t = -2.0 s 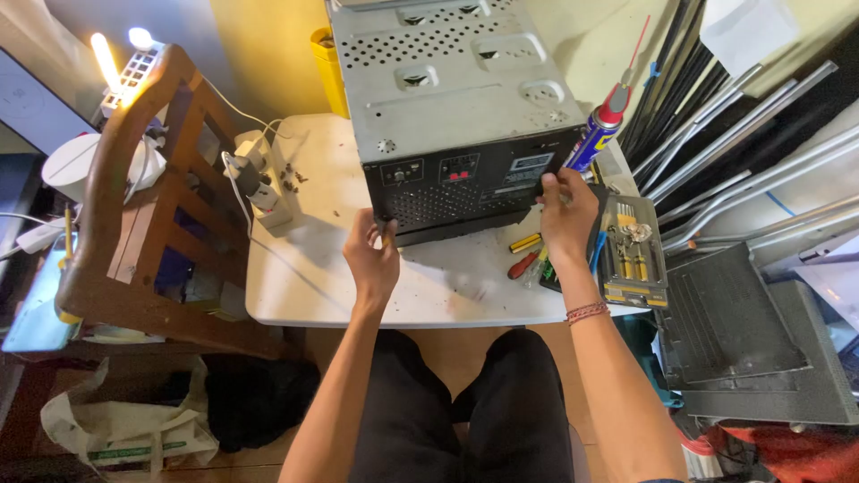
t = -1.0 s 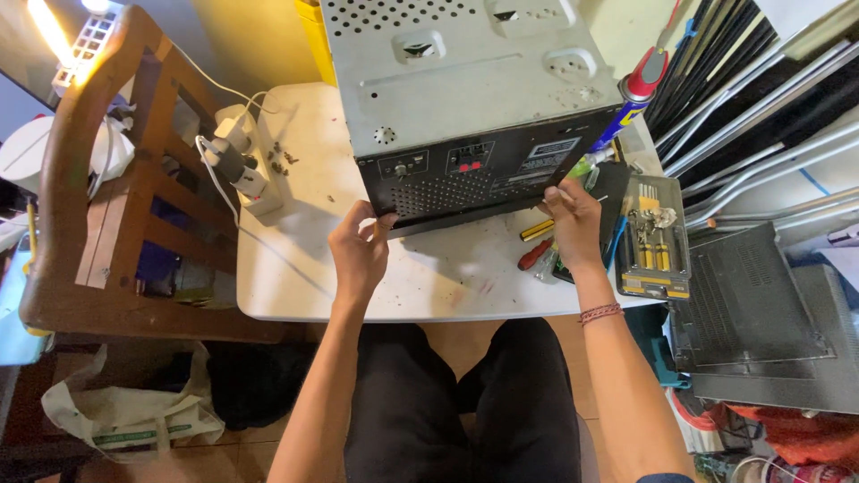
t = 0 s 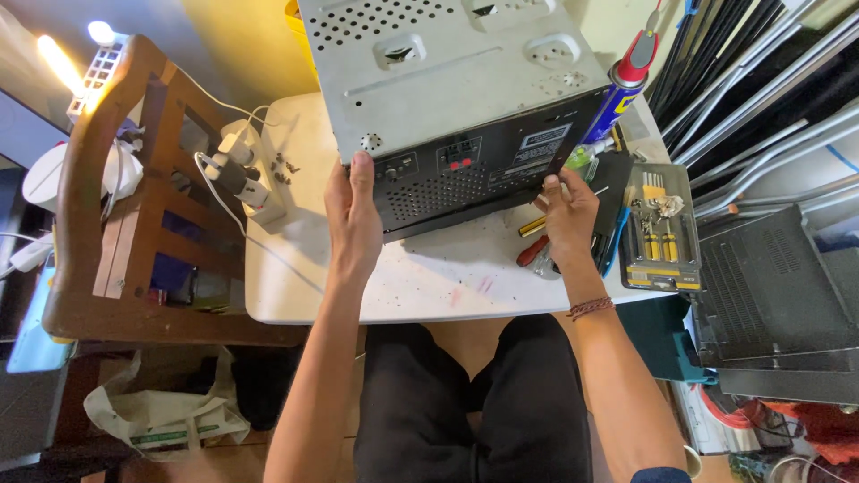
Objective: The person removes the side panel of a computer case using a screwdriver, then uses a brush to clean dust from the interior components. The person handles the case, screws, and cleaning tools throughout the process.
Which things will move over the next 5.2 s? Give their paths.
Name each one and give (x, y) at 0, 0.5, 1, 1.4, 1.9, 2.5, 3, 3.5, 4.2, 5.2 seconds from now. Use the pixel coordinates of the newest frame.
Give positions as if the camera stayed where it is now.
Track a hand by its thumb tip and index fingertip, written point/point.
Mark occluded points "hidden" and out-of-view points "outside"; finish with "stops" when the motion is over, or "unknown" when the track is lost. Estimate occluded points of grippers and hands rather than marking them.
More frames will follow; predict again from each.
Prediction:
gray and black metal case: (452, 105) (442, 104) (430, 106) stops
left hand: (357, 155)/(375, 163) (345, 151)/(367, 158) (325, 153)/(341, 184) (330, 157)/(339, 188) (331, 163)/(348, 182) (369, 227)/(363, 217) (368, 231)/(365, 218) (368, 219)/(360, 204) (367, 214)/(363, 210) (367, 216)/(362, 202)
right hand: (549, 177)/(552, 168) (539, 182)/(539, 175) (522, 191)/(524, 192) (523, 191)/(522, 192) (524, 189)/(524, 192) (522, 196)/(521, 184) (528, 186)/(526, 184) stops

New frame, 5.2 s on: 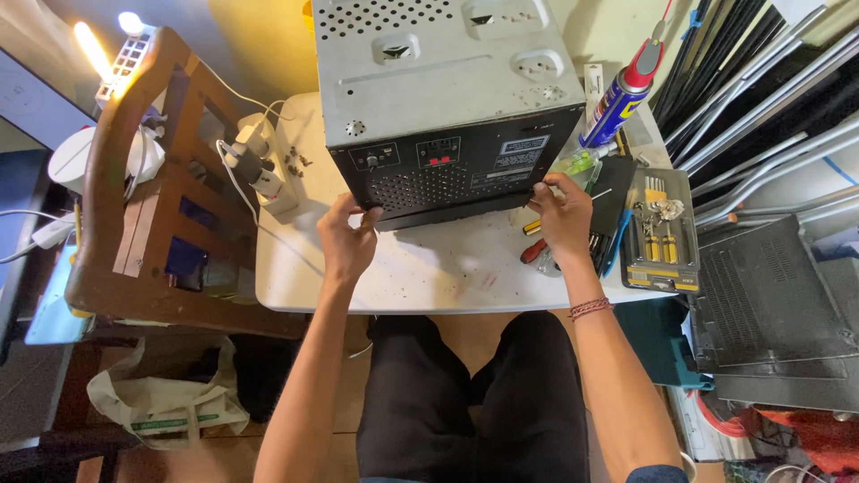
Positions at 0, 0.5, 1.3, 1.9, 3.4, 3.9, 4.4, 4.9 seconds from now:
gray and black metal case: (446, 101) (445, 98) (449, 105) (449, 104) (413, 97) (421, 99) (455, 93) (465, 95)
left hand: (377, 207)/(372, 192) (375, 216)/(381, 206) (376, 229)/(386, 205) (381, 227)/(382, 201) (368, 215)/(368, 201) (394, 213)/(380, 192) (391, 222)/(375, 209) (393, 230)/(385, 222)
right hand: (537, 183)/(534, 186) (535, 181)/(529, 184) (536, 187)/(532, 186) (530, 196)/(527, 183) (518, 210)/(518, 193) (527, 207)/(526, 187) (532, 195)/(532, 180) (529, 183)/(530, 175)

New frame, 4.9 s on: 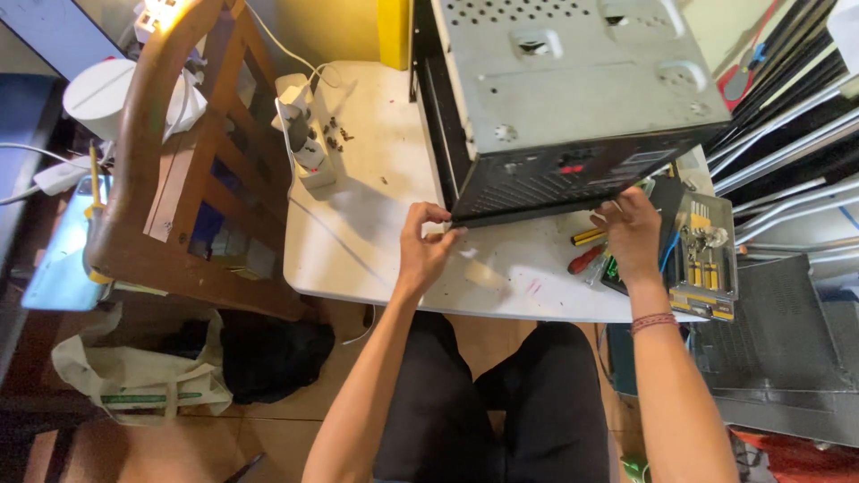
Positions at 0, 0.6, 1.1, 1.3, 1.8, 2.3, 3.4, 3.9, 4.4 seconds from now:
gray and black metal case: (561, 101) (564, 120) (560, 119) (556, 120) (564, 125) (547, 121) (499, 113) (504, 109) (508, 108)
left hand: (455, 231)/(449, 222) (459, 216)/(455, 209) (454, 223)/(457, 212) (444, 230)/(436, 183) (460, 215)/(448, 211) (457, 210)/(456, 200) (403, 134)/(421, 139) (412, 141)/(433, 154) (418, 140)/(439, 155)
right hand: (603, 202)/(607, 193) (596, 201)/(597, 193) (595, 200)/(596, 197) (593, 203)/(595, 198) (597, 208)/(599, 203) (595, 214)/(601, 202) (600, 234)/(614, 225) stops

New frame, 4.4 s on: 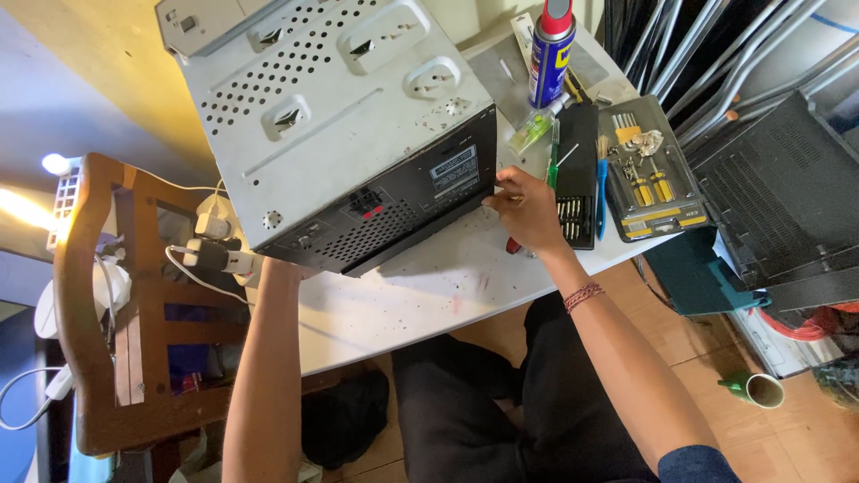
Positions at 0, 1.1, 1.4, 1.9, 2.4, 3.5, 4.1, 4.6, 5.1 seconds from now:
gray and black metal case: (342, 136) (341, 134) (339, 119) (341, 122) (335, 122) (300, 125) (272, 135) (288, 128) (306, 111)
left hand: (294, 199)/(324, 200) (363, 266)/(342, 254) (357, 262)/(334, 250) (355, 266)/(336, 253) (351, 267)/(328, 251) (313, 253)/(253, 243) (345, 259)/(231, 243) (316, 259)/(221, 229) (268, 244)/(215, 203)
right hand: (486, 198)/(490, 183) (476, 200)/(470, 177) (486, 197)/(479, 184) (476, 208)/(476, 197) (469, 215)/(481, 206) (387, 275)/(400, 268) (372, 115)/(362, 100) (327, 118)/(335, 139) (314, 134)/(317, 151)

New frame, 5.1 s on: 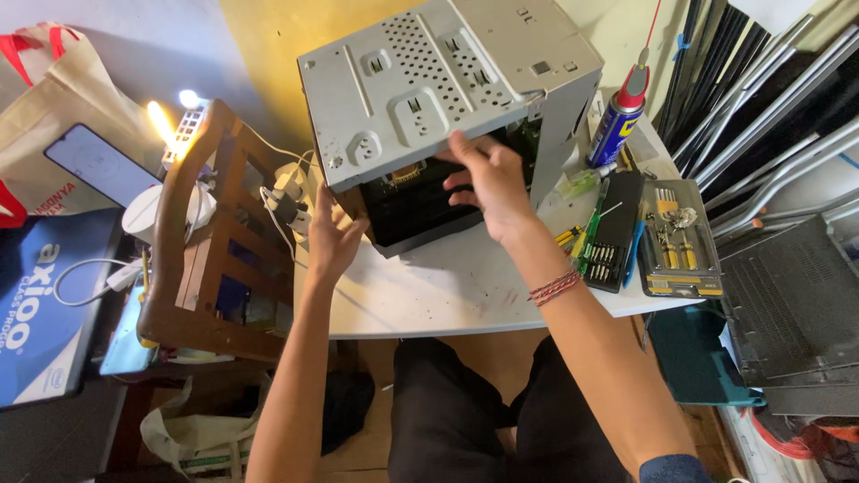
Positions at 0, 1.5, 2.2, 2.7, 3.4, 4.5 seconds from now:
gray and black metal case: (443, 118) (450, 127) (451, 119) (445, 120) (437, 134) (441, 141)
left hand: (364, 218)/(339, 171) (368, 229)/(362, 207) (373, 241)/(371, 223) (374, 252)/(354, 198) (394, 281)/(344, 238) (340, 218)/(314, 183)
right hand: (454, 133)/(448, 148) (486, 130)/(484, 151) (487, 133)/(485, 154) (485, 128)/(488, 149) (506, 118)/(509, 126) (420, 269)/(421, 268)

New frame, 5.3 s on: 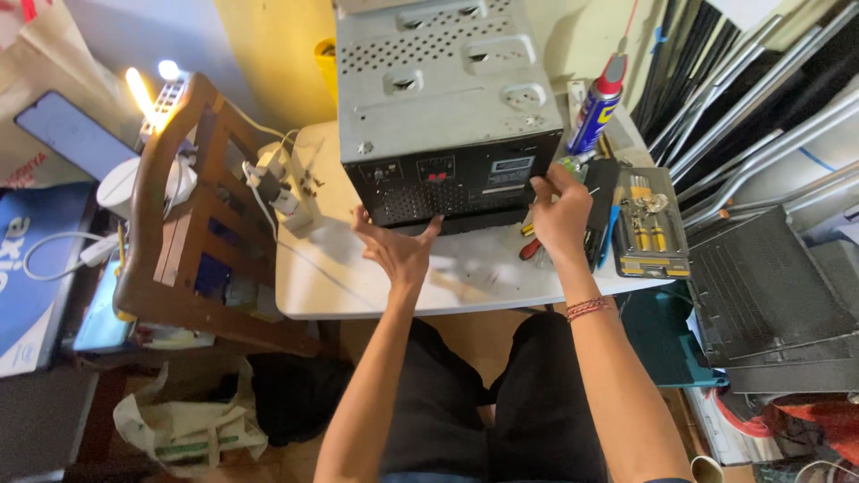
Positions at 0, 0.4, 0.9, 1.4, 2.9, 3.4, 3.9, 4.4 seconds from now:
red-handled screwdriver: (530, 248) (530, 248) (530, 248) (537, 244) (620, 242) (630, 243) (641, 244) (521, 255)
left hand: (437, 219)/(361, 207) (452, 217)/(364, 205) (439, 235)/(390, 233) (542, 244)/(546, 229) (554, 254)/(553, 237) (545, 260)/(550, 243) (535, 262)/(542, 251) (489, 237)/(497, 240)
right hand: (536, 179)/(536, 172) (537, 176)/(542, 161) (624, 226)/(627, 218) (637, 239)/(641, 232) (648, 223)/(634, 225) (640, 222)/(648, 217) (626, 225)/(633, 224) (500, 243)/(502, 238)

